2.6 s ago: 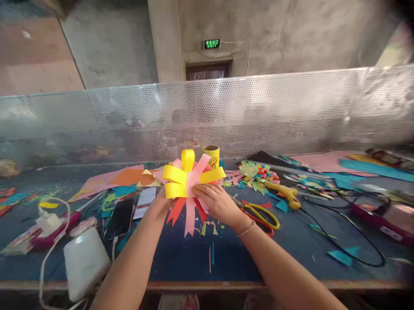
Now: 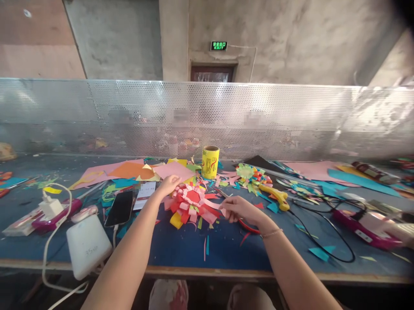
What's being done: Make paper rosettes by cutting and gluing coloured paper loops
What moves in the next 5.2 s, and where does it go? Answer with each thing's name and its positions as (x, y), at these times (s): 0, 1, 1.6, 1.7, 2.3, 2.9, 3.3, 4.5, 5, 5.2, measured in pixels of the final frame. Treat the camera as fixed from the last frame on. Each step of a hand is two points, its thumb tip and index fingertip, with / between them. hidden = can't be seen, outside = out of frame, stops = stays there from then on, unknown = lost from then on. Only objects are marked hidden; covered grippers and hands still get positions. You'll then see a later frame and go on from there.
pink, red and yellow paper rosette: (191, 201) (199, 207) (204, 206) (206, 206) (207, 207) (208, 201) (200, 202) (195, 198) (203, 188) (205, 188)
right hand: (220, 205)/(221, 210) (214, 199)/(215, 192) (217, 194)/(217, 188) (217, 192)/(219, 186) (219, 193)/(216, 184) (222, 187)/(222, 181) (218, 189)/(217, 189) (228, 193)/(225, 194) (221, 189)/(221, 184) (220, 190)/(219, 180)

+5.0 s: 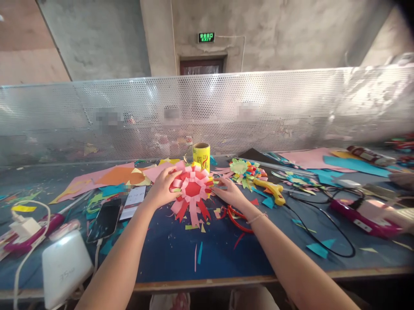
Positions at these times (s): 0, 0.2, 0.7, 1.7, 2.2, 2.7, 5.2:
pink, red and yellow paper rosette: (193, 189) (194, 189) (199, 185) (201, 182) (203, 179) (203, 182) (191, 217)
yellow hot glue gun: (271, 189) (271, 189) (271, 189) (271, 189) (271, 189) (271, 189) (268, 171)
left hand: (182, 192)/(183, 172) (183, 191)/(184, 172) (187, 189)/(183, 166) (191, 190)/(191, 187) (187, 188)/(188, 185) (181, 184)/(171, 164) (188, 214)/(195, 210)
right hand: (212, 189)/(212, 183) (210, 190)/(210, 179) (214, 188)/(214, 177) (217, 183)/(217, 178) (218, 180)/(219, 179) (218, 178)/(217, 183) (269, 180)/(273, 177)

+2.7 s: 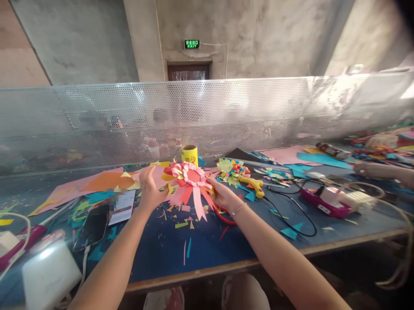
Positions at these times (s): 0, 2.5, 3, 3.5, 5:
pink, red and yellow paper rosette: (191, 181) (181, 215) stops
yellow hot glue gun: (253, 184) (249, 168) (198, 175) (190, 186) (193, 189)
left hand: (170, 184)/(159, 166) (177, 212)/(184, 208) (179, 212)/(178, 213) (175, 219)/(174, 221) (170, 206)/(172, 211)
right hand: (205, 177)/(205, 181) (250, 176)/(254, 173) (197, 185)/(206, 179) (195, 194)/(198, 191) (200, 197)/(202, 191)

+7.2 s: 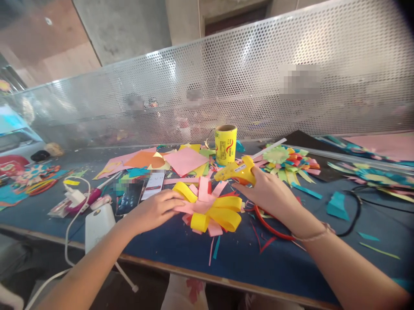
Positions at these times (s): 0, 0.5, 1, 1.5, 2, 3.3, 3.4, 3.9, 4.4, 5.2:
pink, red and yellow paper rosette: (206, 207) (205, 208) (203, 208) (204, 207) (207, 210) (209, 215) (209, 215) (208, 215) (208, 214) (212, 216)
yellow hot glue gun: (238, 171) (237, 176) (225, 173) (223, 171) (237, 177) (218, 204) (221, 204) (219, 204) (216, 204) (238, 174)
left hand: (177, 211)/(187, 207) (192, 198)/(198, 200) (186, 196)/(193, 195) (183, 191)/(192, 186) (193, 197)/(204, 184) (200, 198)/(207, 191) (200, 199)/(207, 191) (200, 199)/(206, 192) (198, 198)/(205, 192) (187, 222)/(190, 227)
right hand: (236, 183)/(247, 175) (232, 188)/(248, 185) (225, 185)/(238, 180) (224, 180)/(236, 177) (236, 189)/(249, 187) (246, 219)/(232, 211) (248, 220)/(234, 213) (246, 219)/(234, 212) (245, 216)/(230, 209) (243, 188)/(255, 174)

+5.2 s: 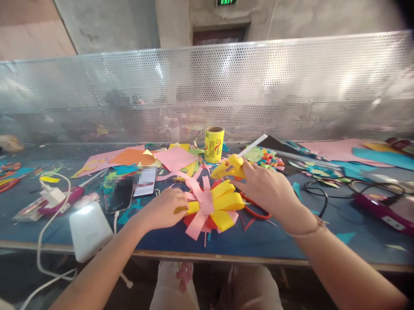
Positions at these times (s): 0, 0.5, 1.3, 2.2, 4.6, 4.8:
pink, red and yellow paper rosette: (207, 204) (208, 205) (215, 202) (213, 209) hidden (205, 210)
yellow hot glue gun: (229, 168) (239, 164) (277, 200) (248, 215) (241, 200) (237, 198)
left hand: (186, 211)/(188, 216) (185, 217)/(198, 216) (235, 223)/(226, 217) (216, 220)/(218, 215) unknown
right hand: (233, 179)/(242, 167) (239, 174)/(250, 167) (287, 211)/(297, 205) (268, 229)/(269, 229) (255, 216)/(258, 213) (250, 213)/(250, 210)

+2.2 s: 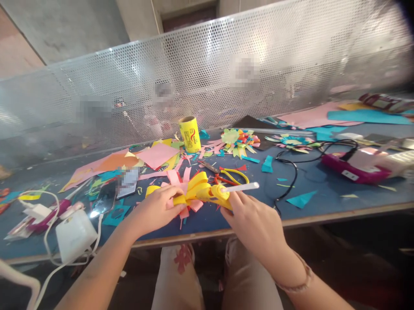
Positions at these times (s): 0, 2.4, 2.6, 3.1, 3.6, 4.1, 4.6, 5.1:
yellow hot glue gun: (212, 193) (209, 182) (205, 180) (203, 180) (204, 181) (230, 176) (212, 172) (201, 170)
right hand: (229, 202)/(229, 201) (222, 193)/(224, 190) (217, 191)/(217, 188) (214, 193)/(213, 193) (215, 193)/(216, 192) (232, 190)/(241, 191) (213, 185)/(223, 182) (211, 180)/(212, 180)

